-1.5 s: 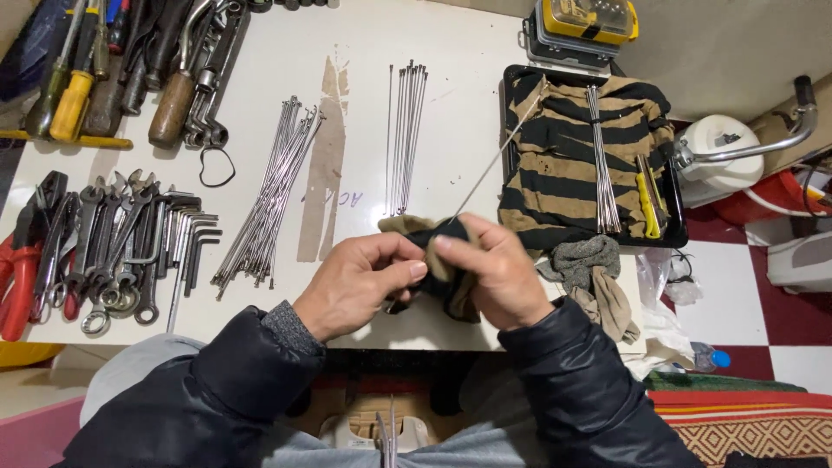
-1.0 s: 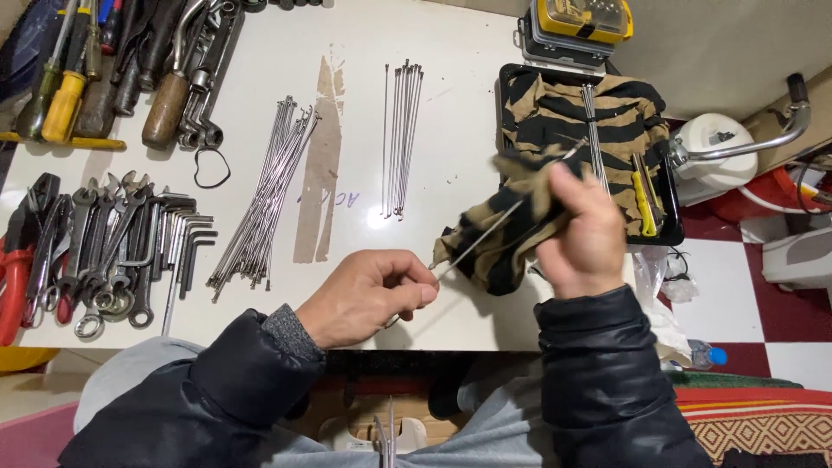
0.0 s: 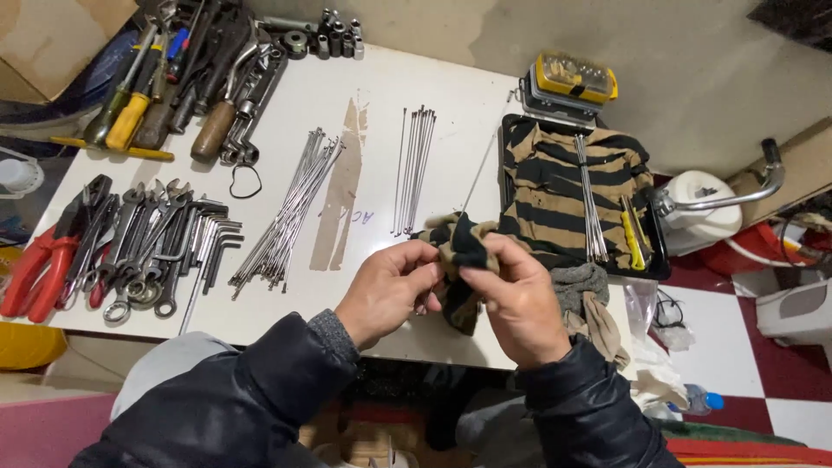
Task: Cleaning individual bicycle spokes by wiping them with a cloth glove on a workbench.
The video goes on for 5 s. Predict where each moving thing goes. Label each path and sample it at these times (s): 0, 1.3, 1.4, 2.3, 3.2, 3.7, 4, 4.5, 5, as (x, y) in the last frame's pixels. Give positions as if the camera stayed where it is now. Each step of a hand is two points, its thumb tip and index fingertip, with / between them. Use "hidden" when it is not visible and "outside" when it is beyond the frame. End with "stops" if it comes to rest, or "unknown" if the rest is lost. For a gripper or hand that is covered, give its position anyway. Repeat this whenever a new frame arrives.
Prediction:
black and tan striped cloth glove: (460, 264) (489, 228) (480, 232) (441, 236) (482, 229) (437, 245) (479, 235) (497, 229) (495, 223)
silver bicycle spoke: (465, 208) (492, 258) (482, 252) (460, 207) (471, 250) (452, 216) (474, 255) (478, 267) (481, 274)
left hand: (437, 267)/(448, 268) (460, 309)/(464, 307) (460, 295)/(463, 293) (435, 269)/(441, 268) (444, 297)/(453, 300) (433, 281)/(429, 277) (447, 309)/(457, 313) (455, 323)/(435, 322) (461, 331)/(446, 333)
right hand: (465, 269)/(473, 255) (555, 182)/(539, 178) (509, 179)/(502, 176) (447, 199)/(443, 204) (515, 172)/(511, 177) (433, 229)/(436, 227) (505, 187)/(499, 185) (544, 177)/(548, 189) (553, 171)/(537, 166)

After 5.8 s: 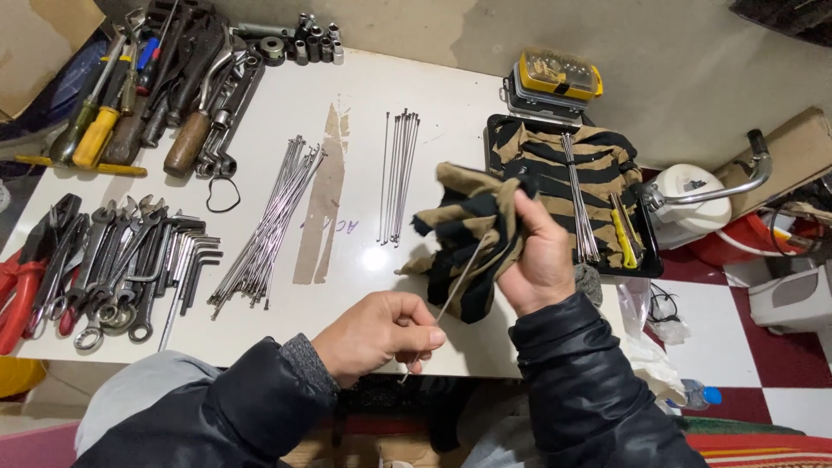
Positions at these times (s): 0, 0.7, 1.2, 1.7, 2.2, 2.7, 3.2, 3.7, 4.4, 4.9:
black and tan striped cloth glove: (473, 239) (480, 235) (441, 253) (476, 241) (444, 259) (496, 239) (491, 236) (485, 240) (484, 239) (469, 244)
silver bicycle spoke: (463, 278) (465, 279) (452, 238) (453, 276) (453, 247) (471, 295) (466, 296) (465, 301) (459, 313) (446, 292)
left hand: (442, 338)/(439, 337) (448, 339)/(427, 340) (429, 294)/(441, 292) (436, 322)/(428, 315) (427, 301)/(439, 308) (445, 346)/(454, 351) (450, 348)/(449, 349) (446, 360)/(446, 356) (446, 352)/(456, 358) (438, 338)/(426, 331)
right hand: (510, 189)/(499, 175) (533, 190)/(526, 193) (467, 220)/(456, 204) (511, 195)/(505, 177) (468, 223)/(461, 209) (536, 188)/(529, 179) (534, 190)/(529, 183) (534, 197)/(523, 183) (525, 200)/(520, 185) (503, 211)/(498, 191)

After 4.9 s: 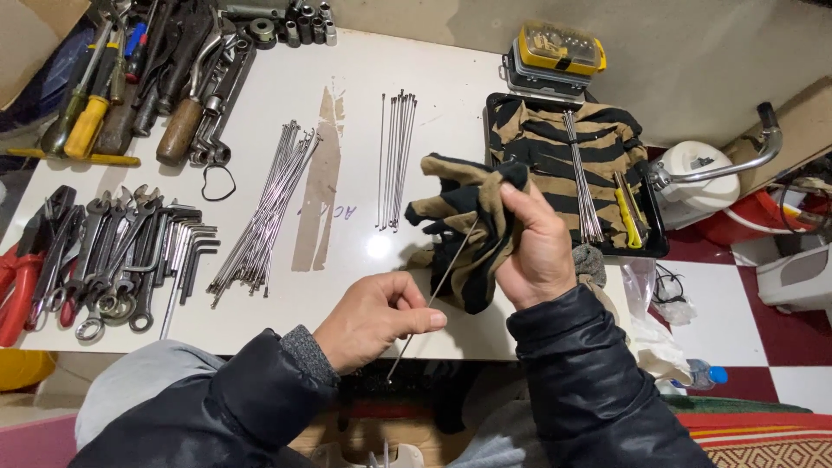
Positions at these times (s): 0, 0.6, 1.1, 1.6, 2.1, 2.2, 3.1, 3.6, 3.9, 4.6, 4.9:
black and tan striped cloth glove: (468, 226) (470, 228) (459, 229) (466, 230) (464, 226) (470, 227) (498, 226) (464, 242) (492, 241) (470, 266) (466, 269)
silver bicycle spoke: (446, 276) (452, 282) (449, 287) (445, 280) (456, 247) (465, 241) (474, 255) (462, 259) (474, 267) (384, 186) (384, 176)
left hand: (439, 322)/(426, 315) (447, 327)/(424, 329) (442, 316)/(456, 316) (436, 317)/(430, 312) (431, 301)/(441, 287) (432, 312)/(439, 296) (436, 322)/(439, 315) (442, 327)/(451, 325) (442, 333)/(453, 332) (390, 236)/(385, 233) (388, 218)/(382, 216)
right hand: (502, 191)/(497, 170) (511, 180)/(448, 165) (504, 189)/(496, 172) (507, 186)/(502, 170) (498, 182)/(464, 166) (509, 176)/(478, 164) (533, 164)/(526, 155) (479, 195)/(477, 181) (503, 189)/(501, 182) (482, 263)/(476, 255) (482, 269)/(481, 265)

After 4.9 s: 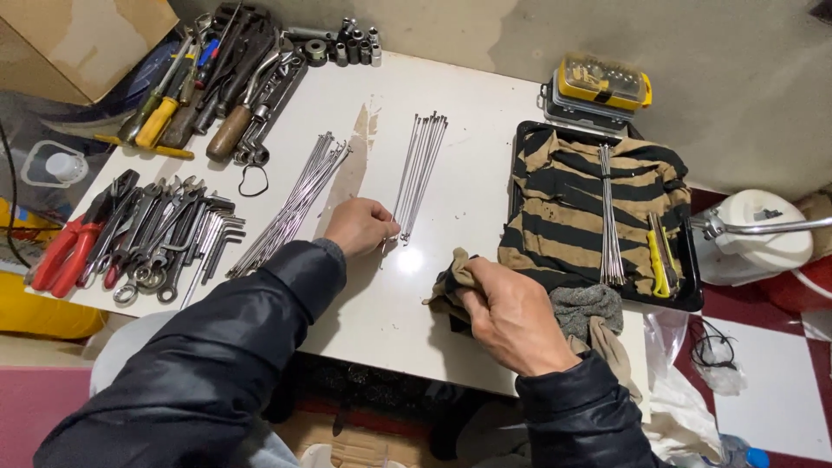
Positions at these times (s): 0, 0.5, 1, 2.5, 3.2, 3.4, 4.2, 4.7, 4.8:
black and tan striped cloth glove: (452, 289) (439, 289) (420, 284) (446, 274) (431, 272) (436, 269) (425, 255) (470, 222) (442, 237)
silver bicycle spoke: hidden hidden hidden (334, 204) (446, 213) (458, 215) (460, 220) (451, 231) (450, 222)
left hand: (397, 230)/(392, 228) (376, 212)/(363, 208) (286, 233)/(269, 231) (310, 229)/(313, 232) (412, 254)/(421, 252) (414, 260)/(424, 261) (411, 260)/(423, 257) (408, 267)/(415, 267) (410, 263)/(415, 262)
right hand: (468, 291)/(468, 287) (451, 305)/(457, 302) (422, 318)/(436, 269) (465, 236)/(473, 247) (420, 229)/(419, 232) (448, 220)/(447, 223) (445, 225)/(446, 228) (500, 168)/(497, 200) (451, 183)/(456, 212)

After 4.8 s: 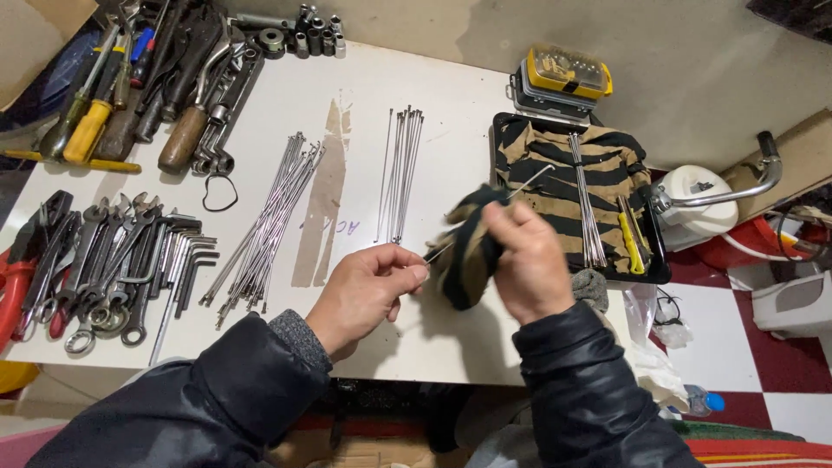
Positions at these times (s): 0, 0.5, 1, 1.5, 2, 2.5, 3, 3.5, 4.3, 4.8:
black and tan striped cloth glove: (471, 247) (500, 228) (461, 249) (452, 261) (500, 237) (469, 250) (452, 271) (499, 245) (484, 242) (484, 247)
silver bicycle spoke: (468, 229) (473, 249) (476, 231) (462, 236) (476, 257) (467, 253) (465, 238) (472, 263) (468, 277) (464, 276)
left hand: (424, 273)/(426, 270) (429, 283)/(430, 278) (427, 276)/(439, 277) (422, 283)/(423, 274) (428, 303)/(438, 304) (429, 300)/(429, 292) (420, 289)/(417, 278) (429, 307)/(433, 304) (438, 321)/(440, 325) (437, 325)/(439, 328)
right hand: (475, 190)/(483, 221) (549, 184)/(539, 191) (494, 194)/(493, 204) (460, 205)/(463, 216) (538, 173)/(526, 186) (512, 197)/(512, 209) (457, 206)/(463, 226) (536, 186)/(531, 205) (545, 185)/(531, 189) (540, 182)/(523, 184)

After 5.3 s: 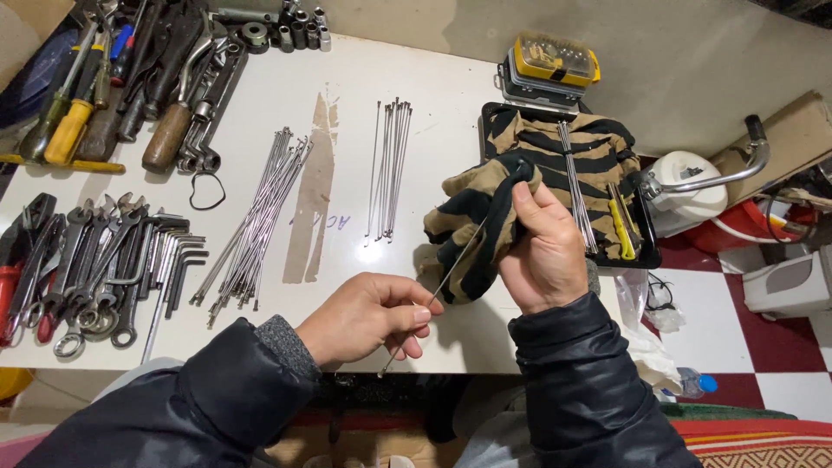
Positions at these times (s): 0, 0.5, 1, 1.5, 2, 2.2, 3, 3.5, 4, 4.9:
black and tan striped cloth glove: (481, 224) (487, 227) (488, 226) (478, 228) (481, 231) (473, 240) (492, 236) (447, 251) (472, 249) (432, 262)
silver bicycle spoke: (455, 265) (452, 264) (454, 266) (459, 271) (464, 273) (454, 268) (479, 239) (469, 222) (476, 242) (462, 204)
left hand: (428, 315)/(437, 315) (428, 308)/(427, 304) (428, 311)/(427, 305) (431, 318)/(431, 310) (438, 315)/(443, 315) (433, 309)/(435, 303) (433, 302)/(432, 291) (427, 287)/(435, 282) (424, 298)/(439, 300) (419, 273)/(433, 262)
right hand: (518, 183)/(503, 167) (529, 180)/(523, 170) (532, 185)/(532, 168) (535, 191)/(536, 173) (542, 192)/(540, 171) (514, 197)/(509, 177) (534, 184)/(526, 165) (474, 213)/(476, 213) (524, 191)/(525, 192) (446, 228)/(460, 216)

